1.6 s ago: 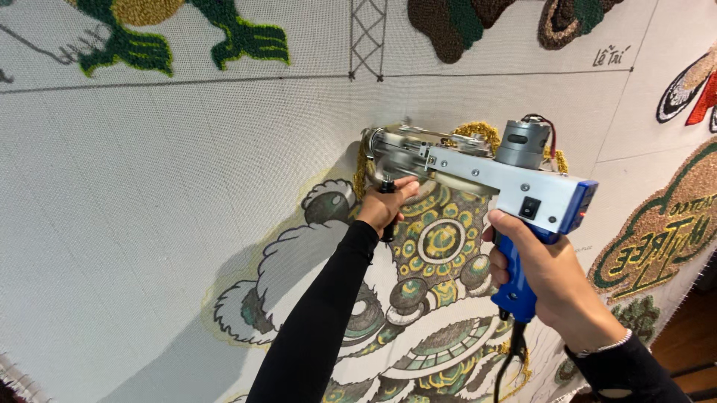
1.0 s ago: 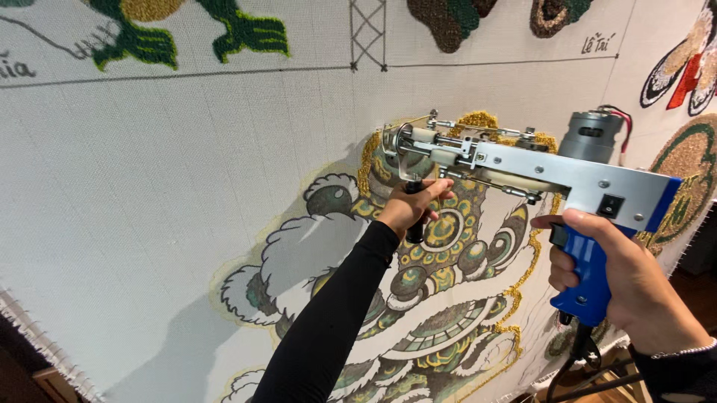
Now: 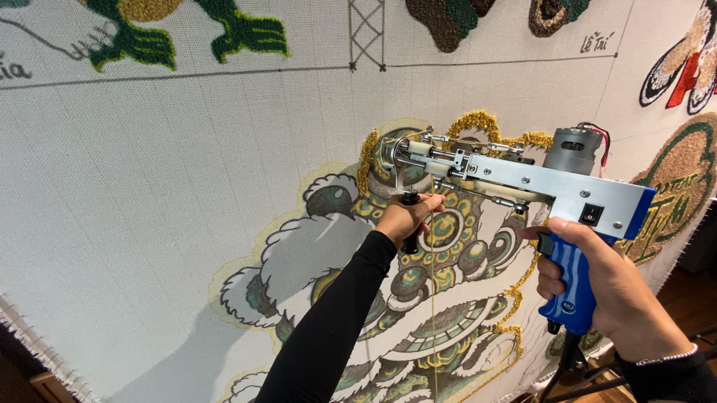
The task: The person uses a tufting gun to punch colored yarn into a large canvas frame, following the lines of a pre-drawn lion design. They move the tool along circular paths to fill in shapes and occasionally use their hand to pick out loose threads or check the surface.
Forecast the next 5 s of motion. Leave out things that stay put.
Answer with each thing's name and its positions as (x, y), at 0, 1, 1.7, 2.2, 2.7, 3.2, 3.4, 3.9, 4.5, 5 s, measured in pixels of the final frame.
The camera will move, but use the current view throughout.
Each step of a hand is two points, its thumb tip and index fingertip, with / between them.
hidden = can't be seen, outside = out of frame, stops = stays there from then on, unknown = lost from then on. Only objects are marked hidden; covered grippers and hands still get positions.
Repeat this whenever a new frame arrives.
blue and silver tufting gun: (532, 181) (487, 170) (519, 167) (573, 173) (541, 176) (506, 168) (491, 162) (494, 161) (516, 163) (603, 181)
yellow yarn strand: (434, 291) hidden (464, 280) (487, 289) (457, 293) (429, 283) (445, 279) (420, 297) (384, 323) (474, 286)
left hand: (439, 197)/(442, 202) (410, 176)/(413, 177) (432, 180)/(431, 176) (460, 182)/(464, 184) (451, 190)/(452, 196) (430, 181)/(432, 185) (421, 177)/(424, 178) (417, 172)/(421, 174) (435, 173)/(437, 176) (471, 186)/(476, 193)
right hand: (555, 222)/(522, 236) (487, 204)/(484, 225) (536, 210)/(510, 224) (597, 219)/(558, 234) (564, 219)/(534, 234) (514, 209)/(501, 221) (495, 200)/(486, 218) (497, 197)/(492, 218) (530, 207)/(510, 221) (648, 227)/(585, 243)

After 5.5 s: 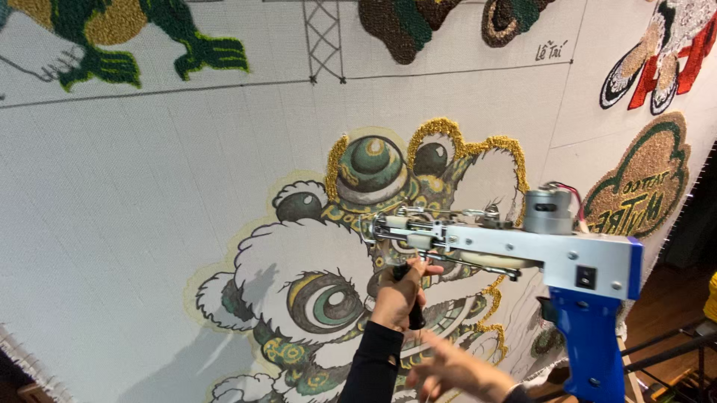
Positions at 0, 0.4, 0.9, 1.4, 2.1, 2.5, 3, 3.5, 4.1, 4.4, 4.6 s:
blue and silver tufting gun: (515, 249) (372, 264) (371, 287) (344, 338) (387, 323) (453, 323) (487, 313) (530, 249) (511, 173) (508, 174) (499, 172)
yellow yarn strand: (421, 336) (391, 359) (378, 361) (480, 181) outside outside outside (413, 363) (405, 308) stops
left hand: (421, 260)/(430, 268) (311, 295)/(304, 295) (306, 320)/(302, 323) (285, 364)/(280, 368) (312, 349)/(310, 350) (370, 344)/(375, 345) (403, 315)/(399, 312) (437, 257)/(423, 254) (427, 197)/(419, 195) stops
right hand: (424, 361)/(414, 325) (527, 360)/(518, 347) (630, 228)/(615, 225) unknown

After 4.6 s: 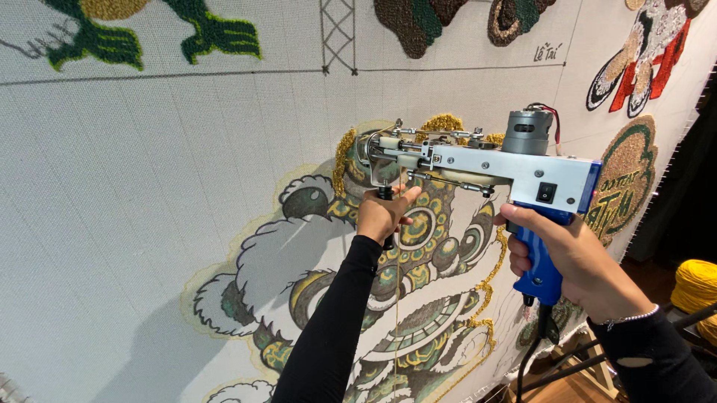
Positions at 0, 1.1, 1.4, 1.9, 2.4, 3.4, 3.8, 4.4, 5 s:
blue and silver tufting gun: (496, 167) (449, 160) (460, 162) (516, 167) (505, 172) (450, 164) (452, 158) (470, 153) (518, 168)
yellow yarn strand: (398, 302) hidden hidden (400, 295) (408, 298) (389, 294) (395, 265) (404, 220) (417, 295)
left hand: (416, 191)/(405, 190) (384, 173)/(381, 175) (386, 174)/(387, 169) (414, 186)/(414, 190) (411, 192)/(414, 194) (383, 176)/(383, 182) (381, 170)/(381, 178) (391, 165)/(393, 167) (422, 191)/(421, 196)
right hand: (507, 210)/(502, 220) (448, 195)/(450, 216) (459, 199)/(452, 214) (529, 206)/(505, 220) (521, 216)/(502, 227) (451, 200)/(448, 213) (449, 193)/(452, 211) (470, 191)/(461, 207) (538, 215)/(515, 227)

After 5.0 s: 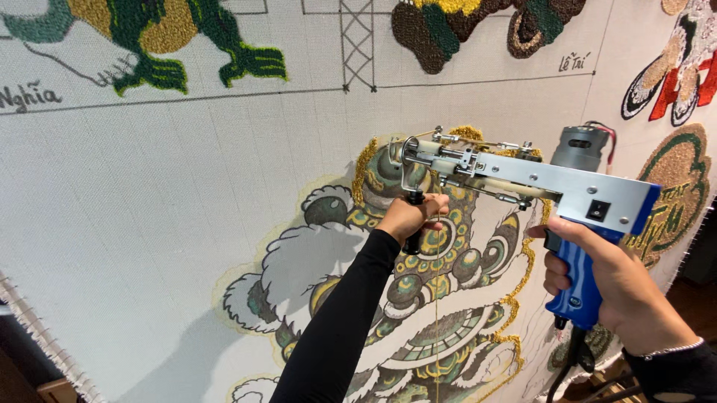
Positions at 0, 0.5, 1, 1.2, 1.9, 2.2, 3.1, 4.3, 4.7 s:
blue and silver tufting gun: (540, 178) (521, 181) (505, 175) (483, 171) (475, 164) (478, 163) (530, 184) (473, 174) (477, 169)
yellow yarn strand: (437, 302) (431, 308) (423, 304) (420, 301) hidden hidden (440, 302) (420, 300) (418, 295)
left hand: (443, 200)/(444, 204) (431, 201)/(436, 204) (426, 196)/(426, 200) (416, 188)/(417, 191) (406, 174)/(409, 180) (409, 173)/(411, 175) (442, 195)/(443, 199) (409, 183)/(410, 187) (406, 175)/(408, 177)
right hand: (556, 225)/(535, 237) (532, 223)/(514, 236) (507, 213)/(497, 229) (481, 208)/(477, 219) (466, 199)/(469, 216) (470, 196)/(468, 209) (542, 222)/(520, 233) (467, 207)/(469, 218) (467, 203)/(472, 218)

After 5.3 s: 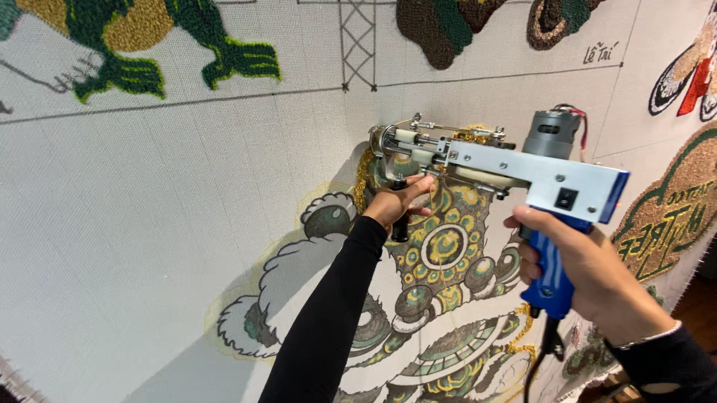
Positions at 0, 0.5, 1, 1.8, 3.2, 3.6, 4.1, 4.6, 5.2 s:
blue and silver tufting gun: (518, 168) (574, 177) (553, 186) (498, 175) (600, 206) (618, 279) (629, 295) (617, 300) (609, 304)
yellow yarn strand: (423, 302) (464, 312) (454, 319) (449, 329) (492, 319) (524, 330) (526, 349) (523, 350) (515, 351)
left hand: (427, 179)/(429, 180) (454, 198)/(457, 200) (448, 206)/(450, 210) (419, 191)/(417, 195) (481, 205)/(481, 205) (422, 179)/(405, 170) (393, 157)/(389, 152) (395, 160)/(384, 152) (404, 163)/(386, 156)
right hand: (524, 214)/(513, 229) (592, 227)/(582, 245) (574, 234)/(552, 251) (497, 220)/(495, 237) (627, 255)/(583, 267) (637, 328)/(598, 330) (646, 353)/(613, 357) (638, 366)/(626, 354) (634, 370)/(621, 352)

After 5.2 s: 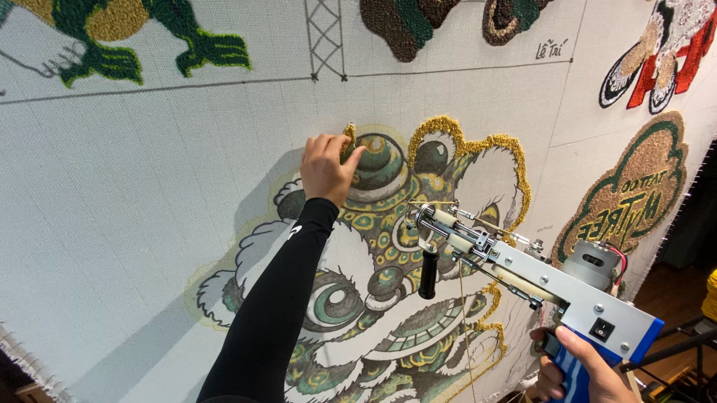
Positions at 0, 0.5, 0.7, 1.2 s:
yellow yarn strand: (465, 325) (460, 328) (458, 336) (451, 359)
left hand: (363, 151)/(346, 144) (372, 180)/(362, 185) (393, 229)/(379, 231) (436, 278)/(437, 269)
right hand: (562, 337)/(556, 323) (559, 338)/(547, 331) (560, 335)/(541, 337) (559, 337)/(536, 346)

